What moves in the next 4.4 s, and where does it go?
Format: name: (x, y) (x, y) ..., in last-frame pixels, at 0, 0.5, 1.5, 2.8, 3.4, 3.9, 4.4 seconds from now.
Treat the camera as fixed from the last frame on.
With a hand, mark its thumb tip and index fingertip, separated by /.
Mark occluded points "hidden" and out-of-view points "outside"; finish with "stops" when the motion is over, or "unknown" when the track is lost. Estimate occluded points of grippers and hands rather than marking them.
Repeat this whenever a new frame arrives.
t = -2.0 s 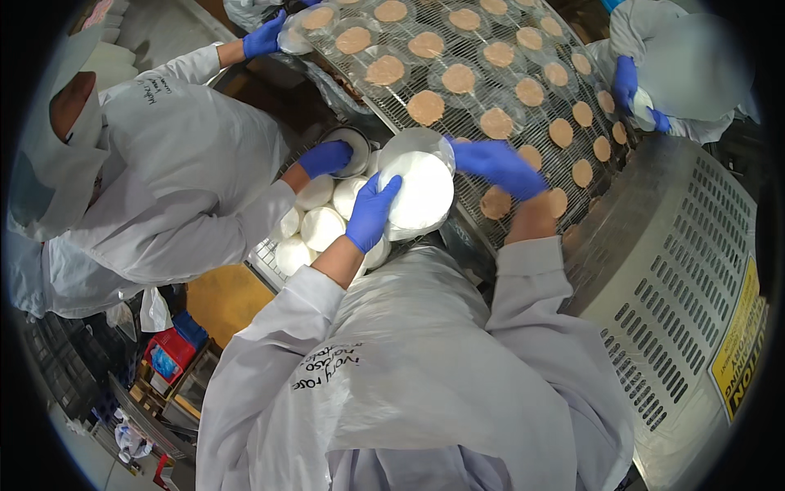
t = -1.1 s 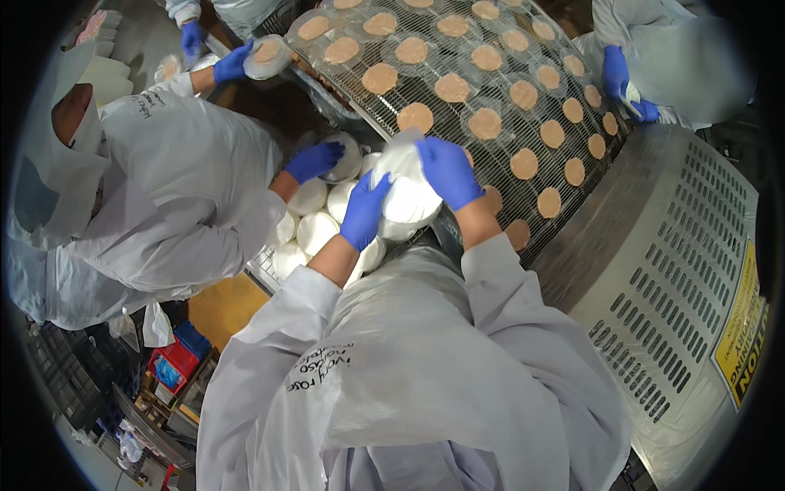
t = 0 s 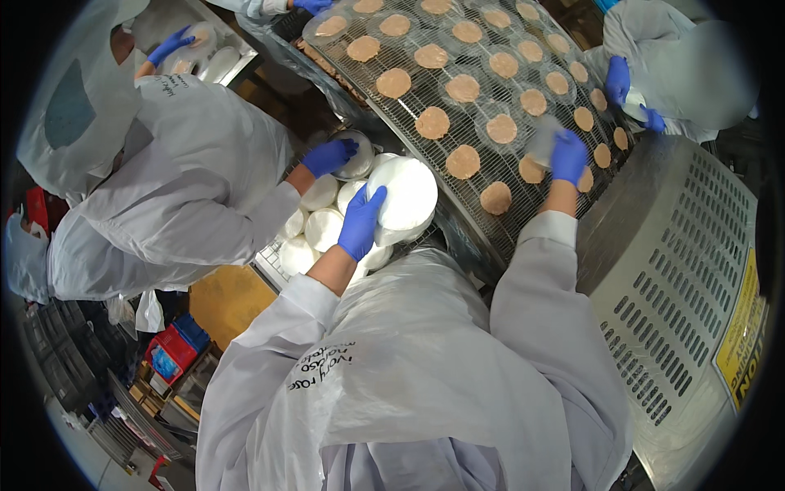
stack of round white patty sheets: (402, 193) (401, 191) (429, 235) (486, 271) (487, 286) (483, 307) (511, 307)
translucent round patty sheet: (543, 141) (545, 119) hidden hidden hidden hidden hidden
left hand: (382, 189)/(385, 182) (382, 188)/(385, 180) (412, 227)/(410, 213) (471, 272)/(467, 256) (466, 286)/(465, 274) (471, 303)/(468, 291) (497, 314)/(491, 296)
right hand: (544, 126)/(543, 124) (544, 151)/(543, 142) (508, 181)/(502, 174) (532, 238)/(536, 219) (524, 264)/(523, 245) (599, 230)/(600, 217) (575, 232)/(569, 210)

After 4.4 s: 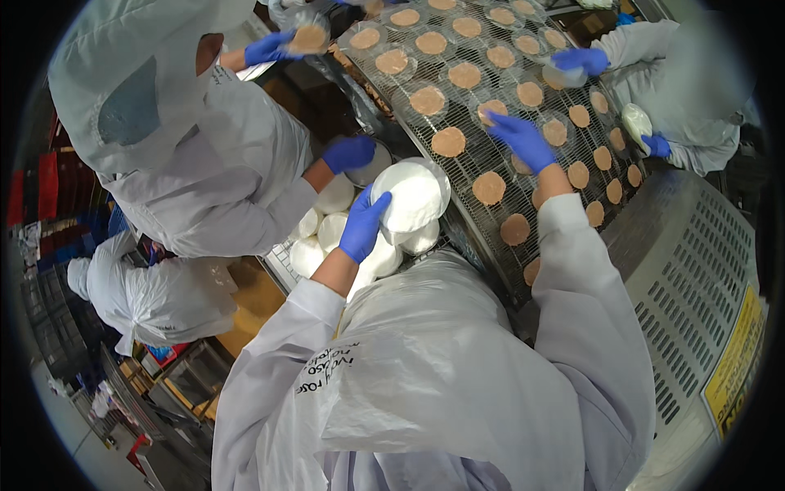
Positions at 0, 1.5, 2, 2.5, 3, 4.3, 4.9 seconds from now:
stack of round white patty sheets: (410, 196) (451, 241) (461, 282) (485, 269) (511, 258) (503, 304) (513, 311)
left hand: (388, 194)/(390, 182) (439, 241)/(435, 228) (447, 286)/(441, 267) (469, 278)/(462, 262) (491, 271)/(485, 254) (489, 315)/(487, 296) (501, 321)/(498, 305)
right hand: (495, 137)/(491, 119) (464, 213)/(467, 196) (539, 259)/(527, 242) (528, 237)/(520, 225) (575, 196)/(567, 175) (614, 252)/(607, 238) (569, 210)/(565, 199)

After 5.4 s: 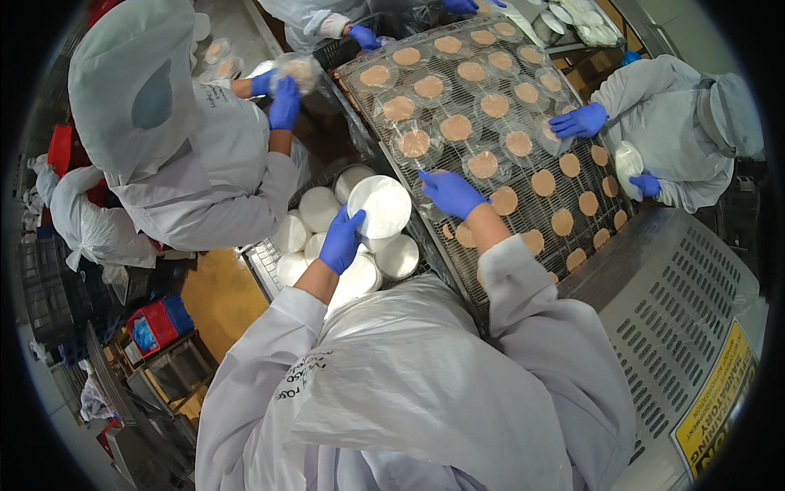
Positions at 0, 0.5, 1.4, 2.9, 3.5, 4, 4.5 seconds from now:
stack of round white patty sheets: (379, 206) (404, 239) (414, 281) (464, 303) (533, 254) (544, 253) (526, 308)
translucent round patty sheet: hidden hidden hidden hidden hidden (547, 231) (616, 207)
left hand: (363, 210)/(366, 200) (386, 242)/(392, 232) (393, 282)/(393, 272) (458, 300)/(457, 294) (526, 249)/(524, 243) (537, 256)/(533, 249) (519, 307)/(515, 299)
right hand: (421, 190)/(421, 184) (548, 170)/(543, 173) (555, 199)/(553, 193) (581, 229)/(582, 214) (572, 220)/(570, 214) (562, 232)/(557, 230) (612, 219)/(611, 204)

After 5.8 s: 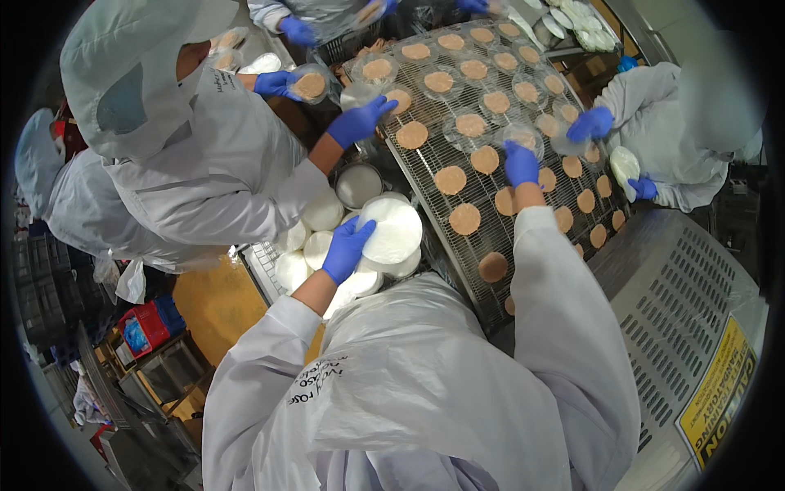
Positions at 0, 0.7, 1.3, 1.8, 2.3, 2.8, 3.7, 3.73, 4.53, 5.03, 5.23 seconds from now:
stack of round white patty sheets: (391, 230) (416, 213) (417, 205) (418, 194) (414, 227) (438, 203) (428, 206) (435, 207) (450, 200) (443, 201) (452, 214)
translucent round patty sheet: hidden hidden (467, 163) (524, 165) hidden hidden hidden hidden hidden hidden hidden
left hand: (377, 222)/(381, 217) (396, 205)/(398, 200) (397, 200)/(400, 196) (397, 199)/(400, 190) (398, 221)/(400, 215) (418, 212)/(418, 198) (409, 210)/(413, 200) (413, 210)/(416, 200) (425, 197)/(426, 188) (413, 213)/(414, 201) (431, 207)/(431, 198)
right hand: (518, 153)/(515, 144) (522, 127)/(524, 125) (488, 148)/(485, 142) (518, 168)/(520, 161) (538, 159)/(539, 155) (488, 188)/(488, 170) (504, 187)/(500, 172) (487, 186)/(483, 171) (505, 151)/(500, 151) (530, 183)/(527, 168) (477, 178)/(483, 171)

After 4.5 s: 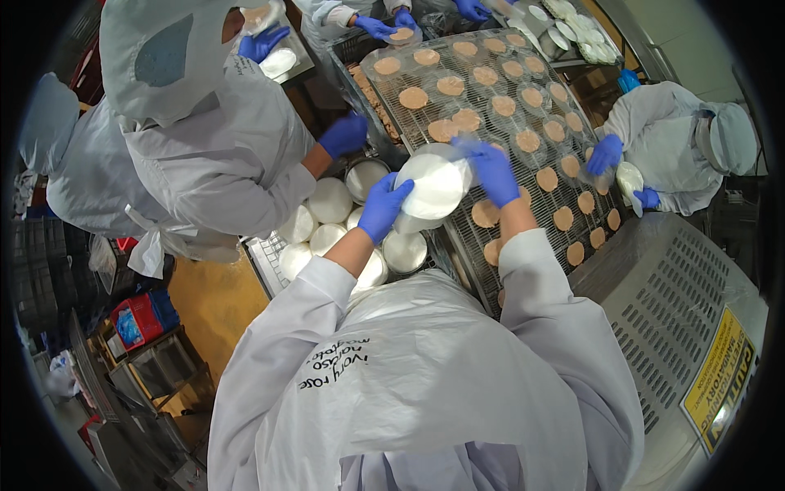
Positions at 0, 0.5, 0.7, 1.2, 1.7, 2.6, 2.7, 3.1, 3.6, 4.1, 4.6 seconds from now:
stack of round white patty sheets: (429, 187) (424, 188) (431, 199) (417, 210) (443, 214) (437, 215) (422, 216) (439, 223) (420, 233) (428, 249) (425, 261)
translucent round patty sheet: hidden hidden hidden hidden hidden (503, 189) (565, 203) (571, 212) hidden hidden hidden
left hand: (410, 184)/(411, 178) (400, 197)/(401, 189) (414, 192)/(415, 186) (406, 210)/(406, 203) (428, 206)/(428, 202) (427, 207)/(427, 203) (413, 209)/(412, 204) (417, 214)/(416, 210) (413, 229)/(413, 224) (420, 246)/(418, 240) (416, 259)/(413, 251)
right hand: (472, 150)/(469, 150) (495, 176)/(493, 165) (450, 171)/(456, 166) (542, 193)/(546, 186) (512, 172)/(509, 170) (519, 189)/(519, 184) (570, 199)/(567, 193) (528, 216)/(530, 211) (555, 232)/(556, 233) (501, 220)/(498, 217) (549, 207)/(549, 201)

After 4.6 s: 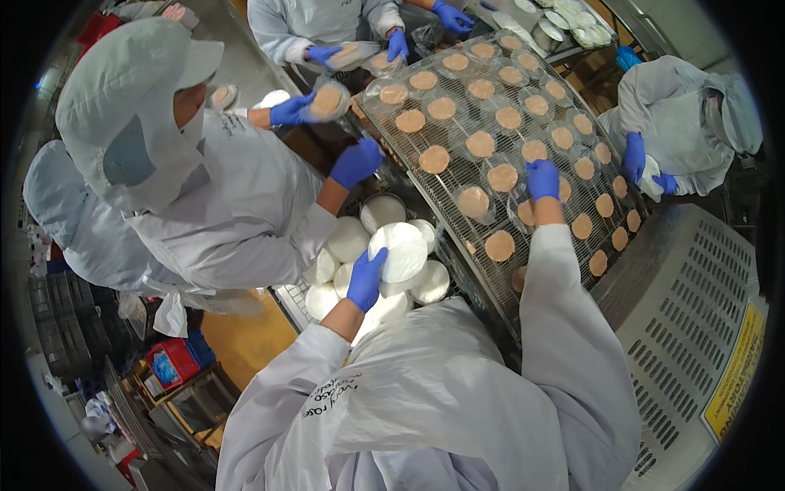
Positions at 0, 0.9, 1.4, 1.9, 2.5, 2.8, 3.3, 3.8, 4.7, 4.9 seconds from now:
stack of round white patty sheets: (397, 252) (442, 261) (466, 269) (462, 297) (464, 323) (470, 325) (481, 342) (490, 341) (495, 355) (493, 361)
left hand: (384, 250)/(385, 244) (424, 266)/(425, 256) (449, 271)/(450, 263) (451, 295)/(451, 285) (451, 323)/(451, 313) (461, 326)/(458, 311) (465, 346)/(464, 335) (473, 347)/(472, 334) (483, 359)/(479, 347) (480, 367)/(477, 354)
right hand: (533, 168)/(533, 162) (467, 235)/(461, 220) (497, 252)/(492, 234) (557, 231)/(556, 221) (569, 223)/(570, 211) (538, 288)/(539, 276) (597, 277)/(595, 274) (551, 291)/(556, 273) (593, 293)/(592, 287) (587, 303)/(589, 292)

